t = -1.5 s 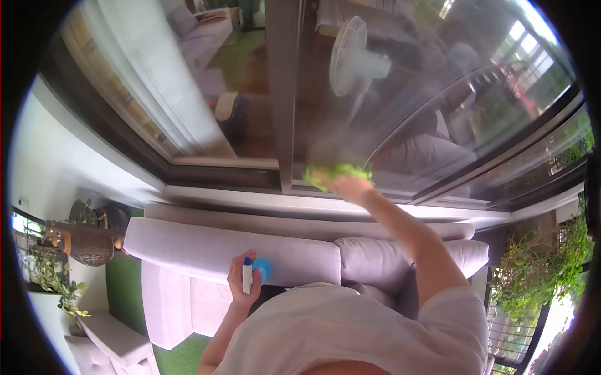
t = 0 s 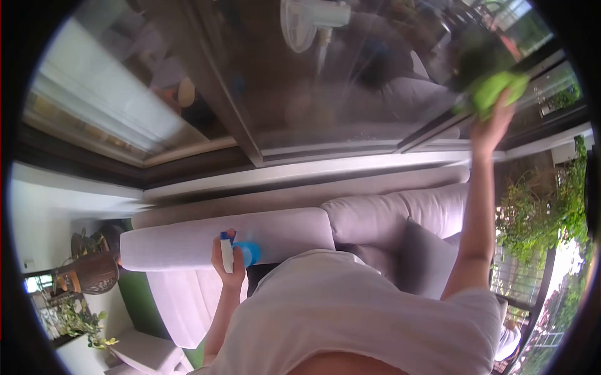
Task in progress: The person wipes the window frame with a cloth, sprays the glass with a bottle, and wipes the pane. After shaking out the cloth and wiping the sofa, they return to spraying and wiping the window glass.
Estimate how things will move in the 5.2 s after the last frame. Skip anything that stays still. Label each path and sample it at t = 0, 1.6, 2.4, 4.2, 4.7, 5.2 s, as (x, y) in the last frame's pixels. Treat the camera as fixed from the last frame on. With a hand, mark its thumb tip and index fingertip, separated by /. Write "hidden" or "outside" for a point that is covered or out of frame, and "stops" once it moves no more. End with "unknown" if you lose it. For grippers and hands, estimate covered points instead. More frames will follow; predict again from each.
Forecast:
green cleaning cloth: (496, 92) (483, 64) (487, 3) (390, 152) (382, 202) (396, 204)
blue spray bottle with white trigger: (240, 253) (245, 260) (244, 256) (241, 258) (241, 256) (228, 256)
right hand: (479, 103)/(494, 84) (478, 77)/(484, 56) (487, 4)/outside (395, 161)/(381, 149) (373, 189)/(372, 183) (413, 213)/(408, 181)

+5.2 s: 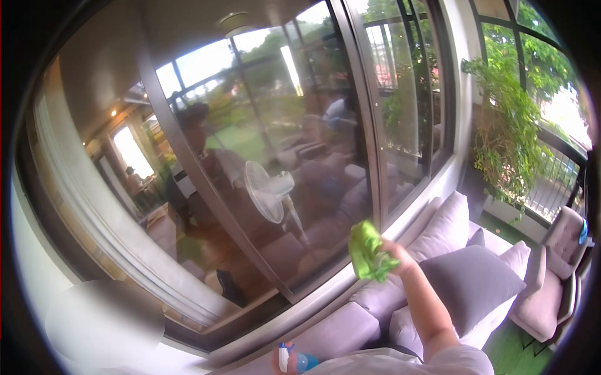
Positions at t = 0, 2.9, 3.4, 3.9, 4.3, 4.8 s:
green cleaning cloth: (370, 251) hidden (209, 209) (262, 266) (291, 291) (367, 243)
blue spray bottle with white trigger: (297, 361) hidden (293, 341) (305, 371) outside outside

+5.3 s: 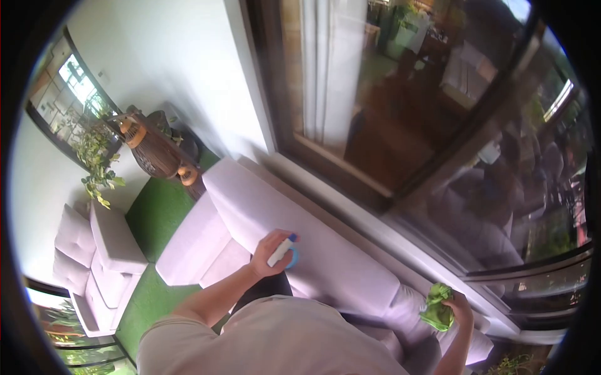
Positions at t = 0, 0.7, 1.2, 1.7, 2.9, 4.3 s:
green cleaning cloth: (438, 307) (358, 181) (278, 86) hidden (353, 309) outside
blue spray bottle with white trigger: (285, 253) (226, 184) (200, 150) (196, 179) (217, 191) (382, 324)

